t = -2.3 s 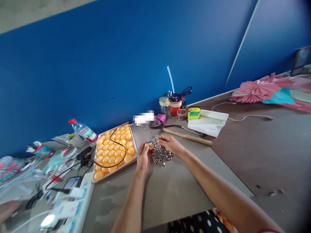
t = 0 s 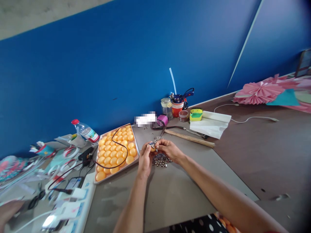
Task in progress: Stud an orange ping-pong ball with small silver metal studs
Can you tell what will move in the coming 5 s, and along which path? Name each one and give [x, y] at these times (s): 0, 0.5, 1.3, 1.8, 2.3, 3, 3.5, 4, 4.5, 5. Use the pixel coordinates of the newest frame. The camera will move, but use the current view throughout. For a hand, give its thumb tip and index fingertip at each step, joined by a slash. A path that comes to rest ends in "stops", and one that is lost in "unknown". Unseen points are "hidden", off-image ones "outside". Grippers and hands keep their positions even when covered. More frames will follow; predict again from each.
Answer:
right hand: [155, 146]/[157, 147] [155, 148]/[157, 148] [155, 149]/[157, 149] [155, 149]/[157, 149] [159, 149]/[159, 148] [160, 147]/[160, 150] [162, 146]/[158, 146] [160, 144]/[159, 144] stops

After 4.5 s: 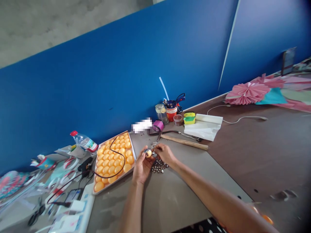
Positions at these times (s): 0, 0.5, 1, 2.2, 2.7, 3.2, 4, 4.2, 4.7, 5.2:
orange ping-pong ball with silver studs: [149, 153] [147, 154] [146, 154] [142, 154] [141, 153] [142, 155] stops
left hand: [145, 153]/[146, 146] [146, 154]/[146, 148] [144, 152]/[146, 147] [139, 153]/[142, 148] [137, 152]/[142, 148] [137, 155]/[138, 151] [140, 154]/[142, 150] stops
right hand: [155, 150]/[154, 152] [155, 151]/[153, 152] [153, 149]/[152, 150] [148, 152]/[149, 151] [144, 151]/[146, 152] [143, 153]/[146, 156] [143, 155]/[146, 157] [144, 155]/[146, 157] [148, 152]/[148, 153] [154, 152]/[153, 155]

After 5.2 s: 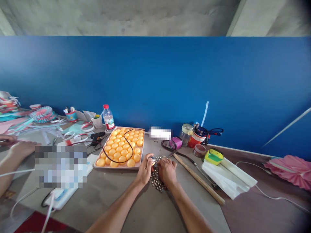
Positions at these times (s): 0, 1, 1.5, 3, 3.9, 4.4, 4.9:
right hand: [161, 164]/[159, 166] [160, 162]/[156, 161] [159, 158]/[157, 158] [156, 161]/[157, 162] [156, 163]/[157, 164] stops

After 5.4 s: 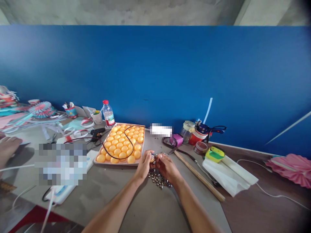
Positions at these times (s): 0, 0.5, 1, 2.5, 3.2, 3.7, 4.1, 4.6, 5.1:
small hammer with wooden handle: [195, 172] [195, 172] [195, 172] [170, 170] [175, 171] [176, 170] [179, 168] [177, 170] [181, 168]
left hand: [151, 153]/[154, 153] [156, 157]/[154, 153] stops
right hand: [160, 155]/[159, 160] [169, 153]/[165, 156] [173, 152]/[173, 153] [172, 168]/[170, 173] [175, 167]/[172, 172] [177, 166]/[174, 172] [178, 165]/[174, 171] [176, 165]/[175, 172] [180, 164]/[176, 172]

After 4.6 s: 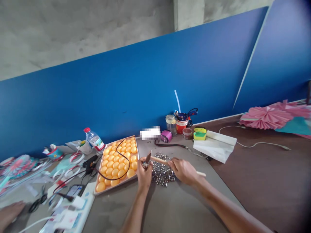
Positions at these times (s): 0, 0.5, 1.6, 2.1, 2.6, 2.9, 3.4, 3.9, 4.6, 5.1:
left hand: [151, 162]/[147, 159] [152, 163]/[148, 158] [146, 160]/[145, 157] [146, 159]/[148, 158] stops

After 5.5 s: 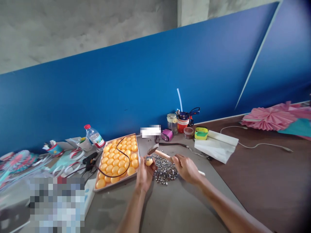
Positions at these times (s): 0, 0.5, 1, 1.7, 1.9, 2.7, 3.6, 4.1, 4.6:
left hand: [144, 155]/[151, 156] [144, 155]/[151, 155] [144, 155]/[150, 155] [149, 157]/[149, 152] [146, 156]/[149, 152] [142, 155]/[149, 161] [142, 154]/[147, 164] [142, 155]/[148, 162] [142, 155]/[148, 162]

